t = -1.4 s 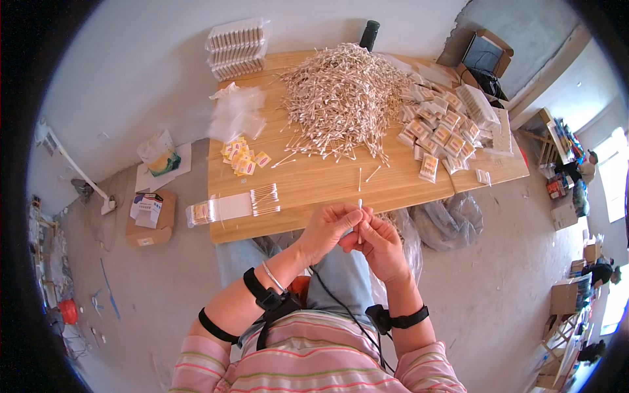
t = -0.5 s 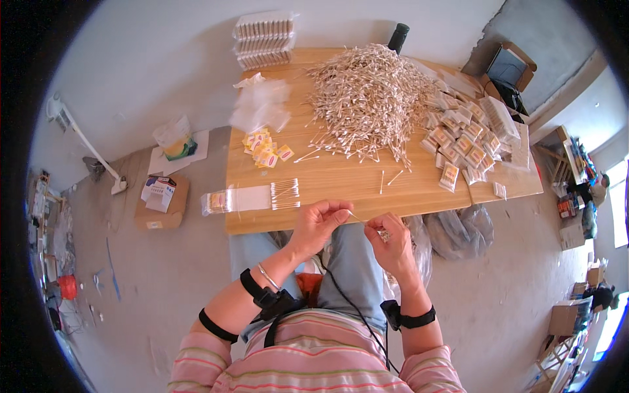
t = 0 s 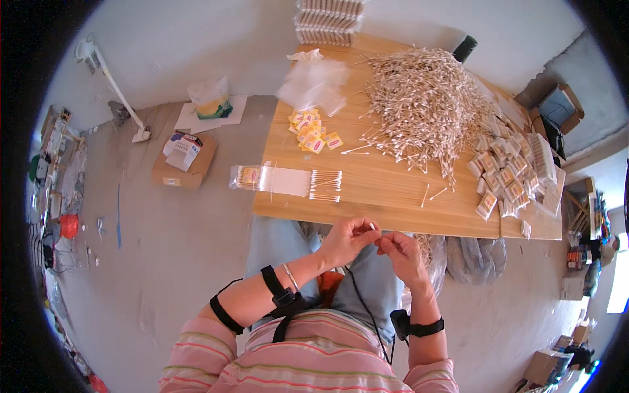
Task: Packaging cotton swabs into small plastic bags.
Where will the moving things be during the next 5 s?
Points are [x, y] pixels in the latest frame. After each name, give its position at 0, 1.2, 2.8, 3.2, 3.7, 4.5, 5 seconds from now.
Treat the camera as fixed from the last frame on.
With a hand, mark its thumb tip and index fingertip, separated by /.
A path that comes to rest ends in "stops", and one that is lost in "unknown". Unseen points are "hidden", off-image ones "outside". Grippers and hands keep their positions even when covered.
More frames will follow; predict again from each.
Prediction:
small handful of cotton swabs: [379, 236] [330, 181] hidden hidden hidden hidden hidden
left hand: [376, 233]/[378, 233] [305, 203]/[303, 179] [299, 169]/[303, 159] [300, 172]/[308, 160] [297, 171]/[306, 160] [324, 226]/[321, 197] [327, 228]/[320, 198]
right hand: [381, 241]/[378, 243] [341, 184]/[341, 181] [333, 183]/[333, 168] [353, 172]/[350, 161] [357, 179]/[358, 165] [317, 207]/[333, 175] unknown

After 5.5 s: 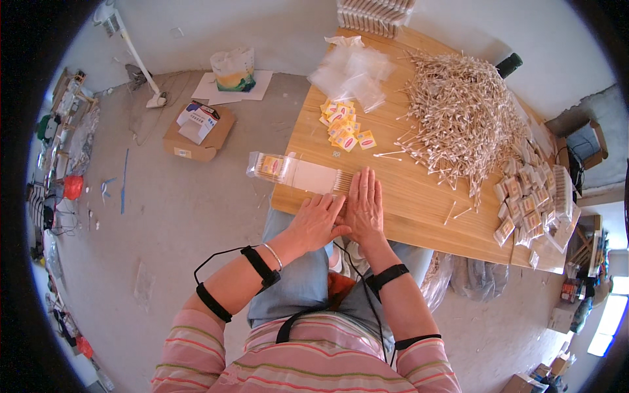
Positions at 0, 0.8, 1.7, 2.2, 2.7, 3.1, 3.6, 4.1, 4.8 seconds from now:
row of aligned cotton swabs: [346, 185] [347, 184] [348, 182] [348, 181] [347, 182] [345, 188] [341, 192] [341, 192] [317, 185]
single cotton swab: hidden hidden hidden hidden hidden [341, 165] [354, 158] stops
left hand: [348, 230]/[343, 192] [355, 220]/[344, 184] [356, 216]/[344, 180] [359, 210]/[344, 177] [357, 206]/[343, 175] [345, 180]/[338, 167] [335, 179]/[332, 162] [332, 174]/[336, 158] [302, 170]/[309, 156]

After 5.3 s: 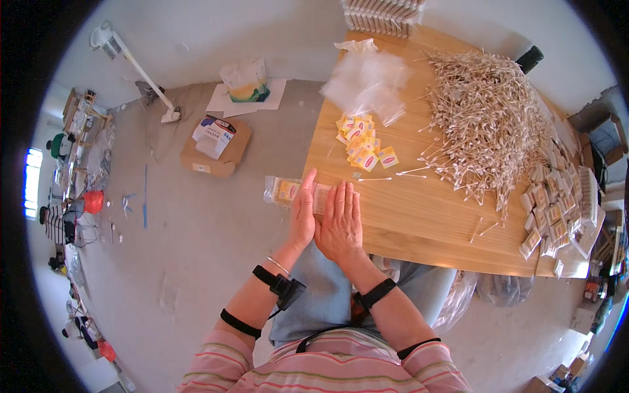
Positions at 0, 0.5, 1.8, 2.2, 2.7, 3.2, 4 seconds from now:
small clear plastic bag with yellow label: [285, 192] [285, 192] [297, 194] stops
left hand: [305, 190]/[313, 172] [308, 193]/[316, 174] [284, 179]/[282, 170] [283, 179]/[290, 173] [284, 179]/[289, 170] [276, 175]/[291, 164] [287, 195]/[295, 198]

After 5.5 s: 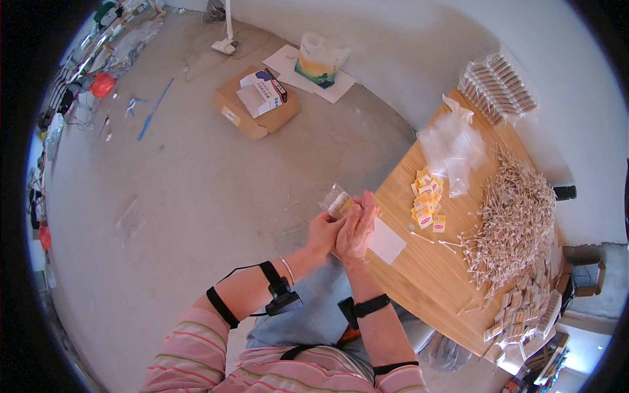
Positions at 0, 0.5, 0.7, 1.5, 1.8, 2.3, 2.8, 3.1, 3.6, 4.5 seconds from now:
small clear plastic bag with yellow label: [342, 205] [340, 204] [344, 206] [347, 210] [346, 205] [344, 205] [348, 206] [349, 208] [323, 183] [400, 285]
left hand: [348, 215]/[349, 214] [354, 205]/[357, 205] [356, 209]/[357, 208] [347, 193]/[349, 197] [352, 198]/[355, 203] [352, 206]/[351, 207] [348, 208]/[348, 201] [353, 196]/[350, 198] [322, 169]/[316, 173] [403, 292]/[402, 281]
right hand: [356, 208]/[365, 193] [354, 206]/[365, 193] [354, 206]/[365, 192] [359, 204]/[370, 192] [358, 207]/[370, 192] [359, 205]/[369, 192] [361, 207]/[369, 193] [360, 209]/[370, 193] [340, 201]/[365, 182] [416, 271]/[414, 266]

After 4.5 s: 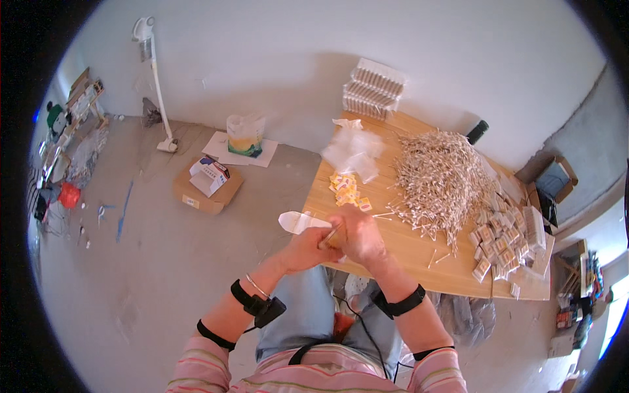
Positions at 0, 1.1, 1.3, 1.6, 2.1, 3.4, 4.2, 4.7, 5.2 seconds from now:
small clear plastic bag with yellow label: [333, 239] [358, 266] [361, 267] [358, 269] [369, 277] [359, 261] [367, 261] stops
left hand: [340, 245]/[339, 241] [372, 285]/[377, 269] [373, 287]/[379, 271] [369, 288]/[375, 273] [376, 295]/[384, 279] [363, 260]/[364, 258] [359, 265]/[365, 259] stops
right hand: [329, 216]/[334, 220] [374, 271]/[377, 262] [377, 270]/[379, 263] [380, 276]/[380, 273] [387, 274]/[390, 271] [368, 260]/[368, 261] [378, 268]/[375, 257] stops

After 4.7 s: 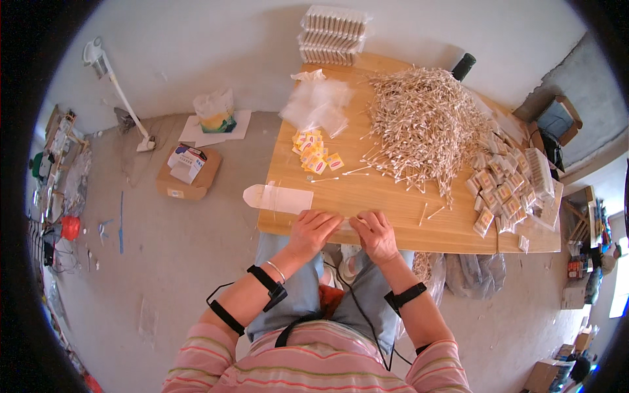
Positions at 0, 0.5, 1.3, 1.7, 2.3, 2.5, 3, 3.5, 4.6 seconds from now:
right hand: [359, 230]/[352, 220] [357, 233]/[351, 221] [350, 224]/[351, 219] [351, 223]/[352, 216] [343, 229]/[347, 213] [344, 228]/[348, 216] [349, 226]/[352, 213] [351, 224]/[350, 216] [349, 218]/[353, 216]

